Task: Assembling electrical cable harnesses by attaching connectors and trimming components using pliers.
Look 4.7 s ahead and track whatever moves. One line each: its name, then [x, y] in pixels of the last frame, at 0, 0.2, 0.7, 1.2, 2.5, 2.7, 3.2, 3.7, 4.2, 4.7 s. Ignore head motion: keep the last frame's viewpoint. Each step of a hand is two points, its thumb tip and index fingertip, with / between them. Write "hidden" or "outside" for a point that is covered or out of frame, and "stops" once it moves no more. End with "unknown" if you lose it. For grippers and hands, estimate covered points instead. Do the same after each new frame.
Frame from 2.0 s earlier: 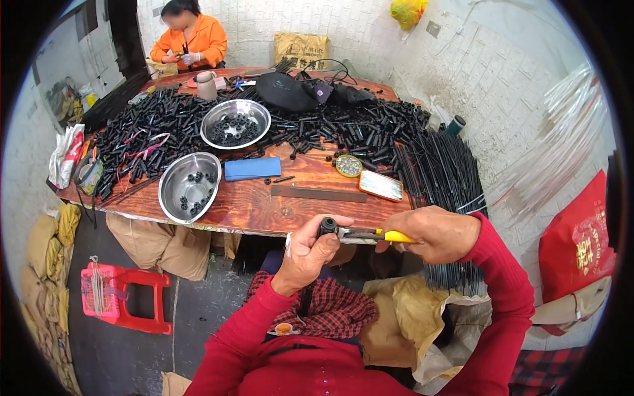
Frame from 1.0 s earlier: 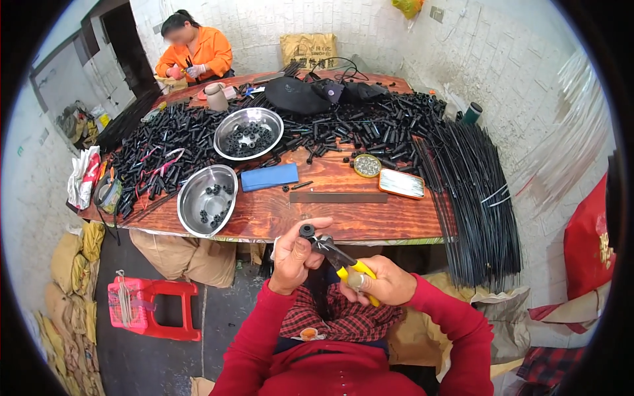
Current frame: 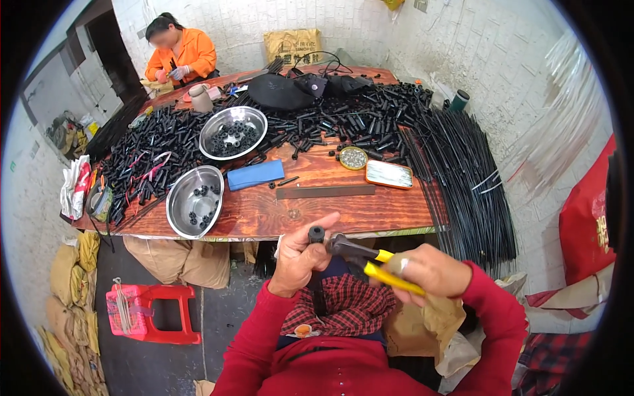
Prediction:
yellow-handled cutting pliers: [369, 260] [375, 261] [376, 246] [374, 237] [378, 242] [379, 242] [382, 243] [380, 247] [374, 253] [376, 247]
black rib bundle with round plastic hub: [316, 236] [323, 234] [318, 232] [318, 227] [324, 229] [326, 228] [327, 229] [325, 230] [324, 233] [329, 228]
left hand: [323, 245]/[335, 220] [328, 247]/[343, 224] [324, 243]/[335, 215] [327, 236]/[336, 213] [331, 240]/[346, 218] stops
right hand: [395, 266]/[386, 281] [401, 247]/[391, 301] [400, 275]/[399, 240] [397, 274]/[395, 222] [398, 265]/[377, 250] [400, 264]/[379, 253] [400, 267]/[384, 260] [392, 263]/[382, 266] [380, 264]/[380, 276] [384, 259]/[382, 267]

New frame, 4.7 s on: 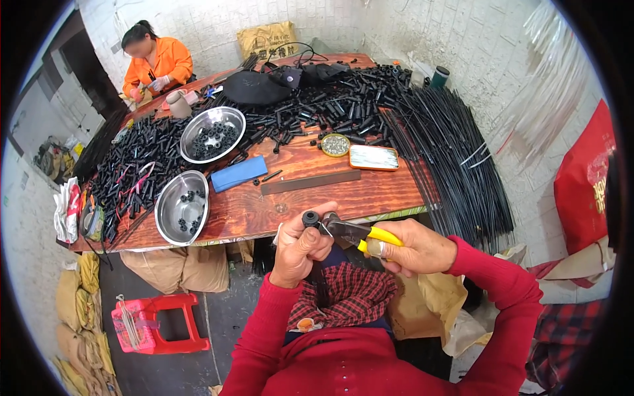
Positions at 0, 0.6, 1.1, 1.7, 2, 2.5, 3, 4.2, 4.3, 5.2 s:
yellow-handled cutting pliers: [363, 235] [359, 245] [345, 148] [332, 146] [335, 135] [353, 127] [330, 170] [344, 214] [336, 226] [338, 190]
black rib bundle with round plastic hub: [311, 220] [257, 209] [271, 202] [271, 180] [272, 180] [282, 179] [291, 207] [282, 223] [281, 220] [293, 213]
left hand: [309, 233]/[331, 205] [254, 218]/[275, 190] [269, 211]/[289, 187] [269, 187]/[288, 171] [270, 185]/[289, 171] [281, 183]/[300, 171] [302, 209]/[305, 186] [296, 226]/[299, 225] [296, 224]/[299, 224] [291, 220]/[305, 197]
right hand: [372, 246]/[372, 254] [376, 259]/[361, 255] [345, 160]/[353, 159] [342, 148]/[342, 144] [339, 143]/[342, 139] [344, 137]/[348, 143] [316, 192]/[319, 201] [325, 232]/[325, 219] [325, 239]/[319, 219] [315, 207]/[314, 213]

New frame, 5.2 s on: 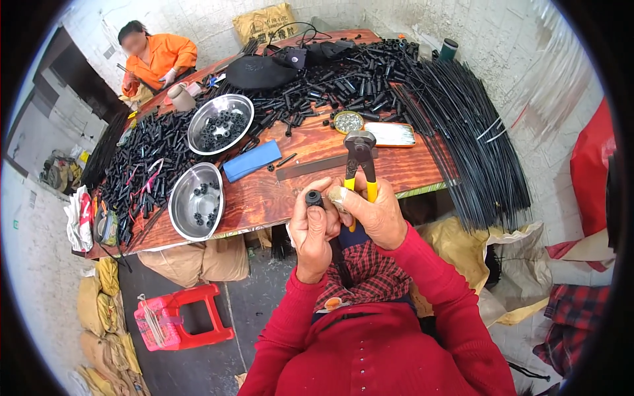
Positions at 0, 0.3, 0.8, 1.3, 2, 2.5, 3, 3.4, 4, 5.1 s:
yellow-handled cutting pliers: [360, 172] [360, 172] [358, 168] [356, 170] [350, 176] [364, 199] [367, 195] [365, 193] [366, 194] [353, 190]
black rib bundle with round plastic hub: [314, 200] [316, 199] [314, 197] [313, 199] [315, 196] [315, 194] [313, 193] [315, 192] [314, 194] [300, 200]
left hand: [313, 208]/[325, 181] [315, 207]/[328, 181] [315, 206]/[325, 181] [313, 206]/[323, 181] [316, 205]/[326, 175] [314, 203]/[327, 171] [314, 204]/[329, 175] [314, 203]/[331, 178] [315, 205]/[330, 175] [288, 205]/[317, 183]
right hand: [337, 192]/[336, 198] [337, 193]/[337, 198] [337, 191]/[337, 197] [335, 192]/[332, 196] [338, 190]/[338, 185] [371, 214]/[360, 210] [373, 208]/[365, 215] [373, 206]/[374, 214] [377, 210]/[379, 208] [366, 201]/[368, 188]

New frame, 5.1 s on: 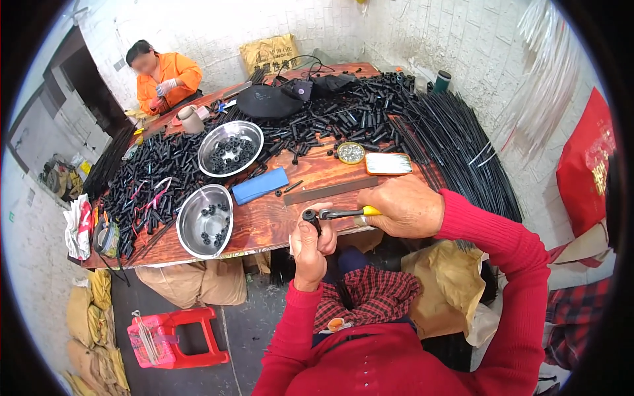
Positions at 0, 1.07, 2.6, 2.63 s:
yellow-handled cutting pliers: [358, 212] [359, 209] [365, 198] [365, 198]
black rib bundle with round plastic hub: [312, 219] [319, 234] [251, 349] [256, 352]
left hand: [302, 223]/[327, 204] [315, 237]/[331, 226] [255, 375]/[257, 367] [260, 374]/[263, 366]
right hand: [371, 220]/[373, 208] [360, 216]/[367, 203] [347, 301]/[345, 298] [353, 301]/[350, 299]

